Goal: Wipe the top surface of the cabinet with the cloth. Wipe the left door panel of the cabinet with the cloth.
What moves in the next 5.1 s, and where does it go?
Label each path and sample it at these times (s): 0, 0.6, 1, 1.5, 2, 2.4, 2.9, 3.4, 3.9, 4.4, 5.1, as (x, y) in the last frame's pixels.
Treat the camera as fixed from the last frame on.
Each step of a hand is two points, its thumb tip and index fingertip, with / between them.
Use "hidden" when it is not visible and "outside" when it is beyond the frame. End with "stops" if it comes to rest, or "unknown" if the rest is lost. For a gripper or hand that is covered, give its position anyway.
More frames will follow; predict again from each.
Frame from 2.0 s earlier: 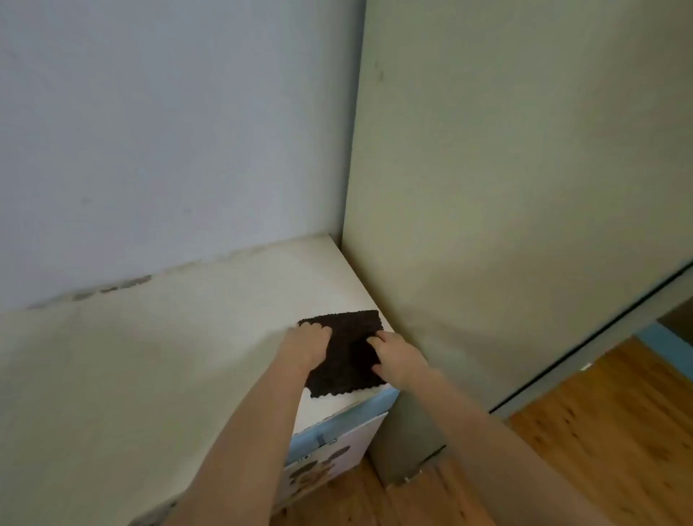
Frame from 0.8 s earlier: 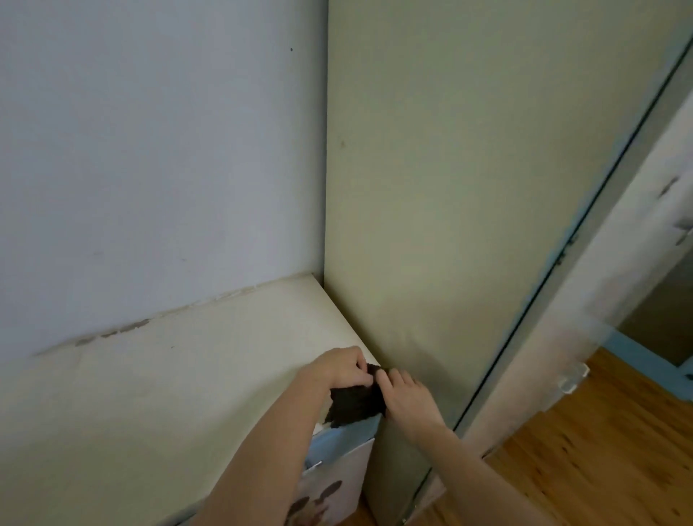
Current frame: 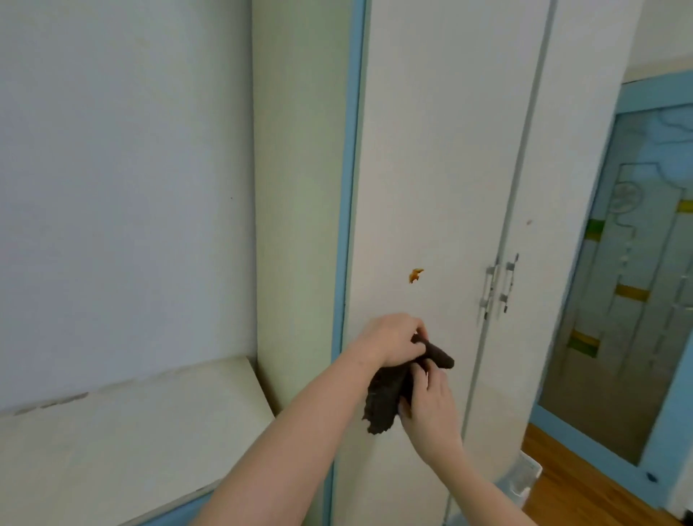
dark brown cloth: (398, 380) (469, 178) (506, 72) outside outside outside outside outside outside outside (538, 50)
left hand: (423, 341)/(426, 338) (479, 134)/(472, 103) (527, 14)/outside outside outside outside outside outside outside outside (518, 34)/outside
right hand: (400, 413)/(411, 374) (441, 193)/(464, 157) (486, 80)/(510, 40) outside outside outside outside outside outside outside (516, 58)/(530, 8)

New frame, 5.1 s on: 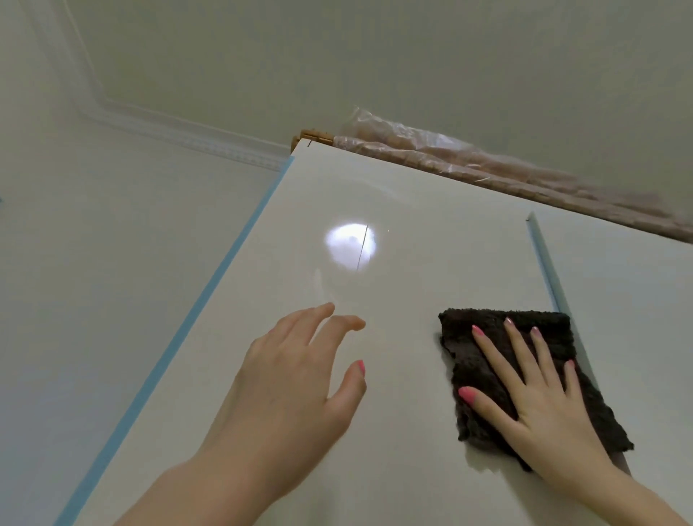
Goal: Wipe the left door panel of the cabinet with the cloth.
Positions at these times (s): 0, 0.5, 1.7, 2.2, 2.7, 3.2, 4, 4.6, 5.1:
dark brown cloth: (525, 385) (497, 325) (270, 385) (300, 251) (180, 509) (291, 500) outside outside outside
left hand: (363, 359)/(374, 301) (371, 335)/(374, 283) (217, 361)/(248, 301) (126, 376)/(178, 313) (93, 458)/(155, 368) outside/(141, 416) outside outside outside
right hand: (478, 398)/(482, 328) (437, 313)/(460, 270) (175, 404)/(218, 319) (241, 242)/(273, 211) (76, 505)/(158, 400) (204, 521)/(263, 424) outside outside outside/(480, 472)

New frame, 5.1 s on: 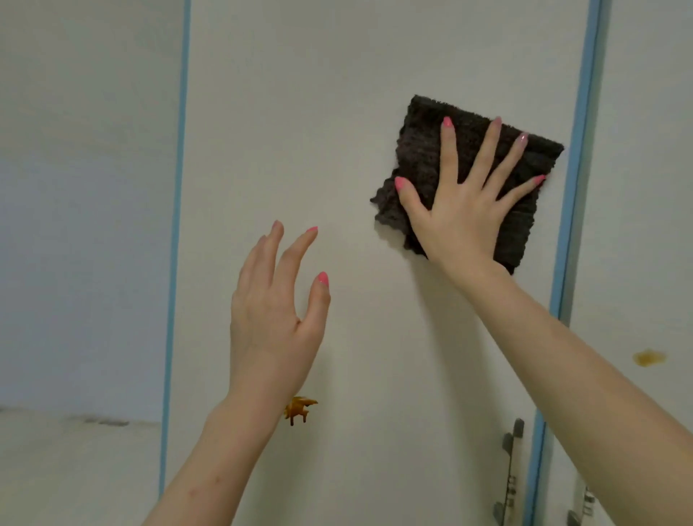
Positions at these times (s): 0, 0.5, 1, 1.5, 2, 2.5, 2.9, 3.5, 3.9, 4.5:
dark brown cloth: (468, 181) (359, 296) (238, 339) (200, 301) (284, 312) (301, 483) (343, 300) (495, 327) (436, 512) outside
left hand: (324, 275)/(318, 227) (260, 289)/(265, 247) (164, 292)/(182, 258) (155, 308)/(170, 274) (205, 332)/(222, 299) (233, 350)/(251, 321) (262, 343)/(274, 314) (292, 365)/(297, 327) (324, 383)/(325, 347) (292, 435)/(292, 393)
right hand: (403, 176)/(452, 123) (305, 291)/(326, 236) (181, 337)/(195, 286) (171, 288)/(187, 243) (249, 311)/(257, 267) (261, 483)/(269, 425) (305, 291)/(324, 247) (459, 299)/(509, 275) (396, 496)/(425, 448) outside/(383, 511)

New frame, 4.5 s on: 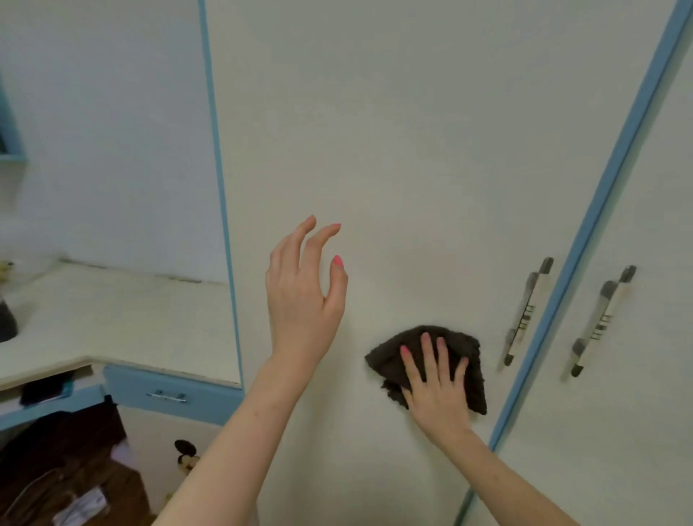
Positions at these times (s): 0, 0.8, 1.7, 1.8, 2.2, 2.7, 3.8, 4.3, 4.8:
dark brown cloth: (431, 369) (370, 378) (330, 331) (350, 273) (387, 398) (475, 376) (397, 442) (338, 429) (308, 372)
left hand: (334, 257)/(333, 225) (280, 252)/(284, 222) (227, 292)/(243, 268) (242, 294)/(257, 270) (305, 306)/(312, 284) (349, 325)/(348, 294) (336, 435)/(336, 401) (300, 457)/(299, 422) (277, 453)/(278, 418)
right hand: (398, 371)/(410, 333) (372, 380)/(334, 367) (336, 329)/(296, 322) (355, 277)/(314, 259) (400, 398)/(355, 390) (463, 388)/(432, 368) (387, 446)/(374, 426) (311, 435)/(303, 414) (284, 379)/(282, 349)

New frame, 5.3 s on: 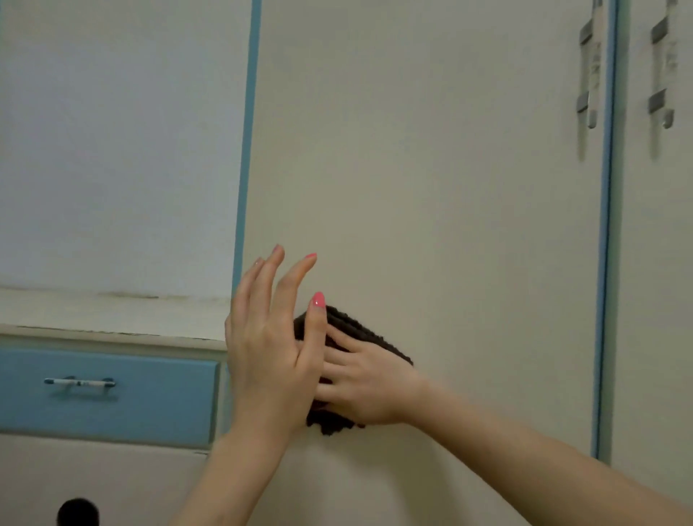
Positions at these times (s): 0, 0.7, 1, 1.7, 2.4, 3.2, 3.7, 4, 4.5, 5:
dark brown cloth: (341, 367) (505, 439) (554, 292) (450, 397) (351, 392) (324, 473) outside outside outside (545, 525)
left hand: (316, 294)/(314, 252) (406, 336)/(398, 292) (424, 351)/(414, 307) (389, 400)/(381, 352) (287, 421)/(276, 372) (284, 468)/(276, 415) (290, 522)/(284, 463) (356, 524)/(348, 467) outside/(388, 489) (454, 516)/(447, 458)
right hand: (314, 384)/(287, 363) (497, 455)/(467, 420) (528, 295)/(538, 251) (419, 407)/(410, 362) (324, 403)/(322, 358) (301, 492)/(287, 445) outside outside outside outside/(543, 491)

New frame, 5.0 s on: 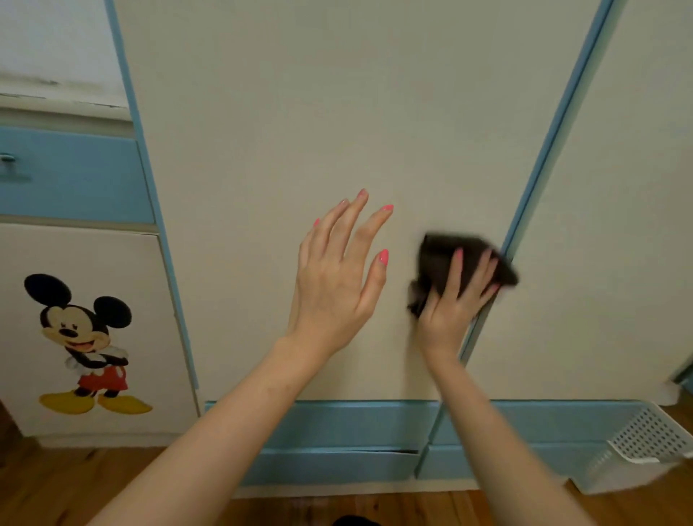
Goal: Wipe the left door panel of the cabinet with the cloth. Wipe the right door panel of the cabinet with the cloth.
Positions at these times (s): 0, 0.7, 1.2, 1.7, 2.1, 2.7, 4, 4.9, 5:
dark brown cloth: (457, 273) (422, 324) (459, 138) hidden hidden hidden hidden hidden hidden
left hand: (378, 249)/(380, 207) (376, 250)/(380, 204) (391, 10)/outside unknown
right hand: (440, 279)/(462, 249) (416, 311)/(451, 306) (429, 133)/(434, 83) unknown

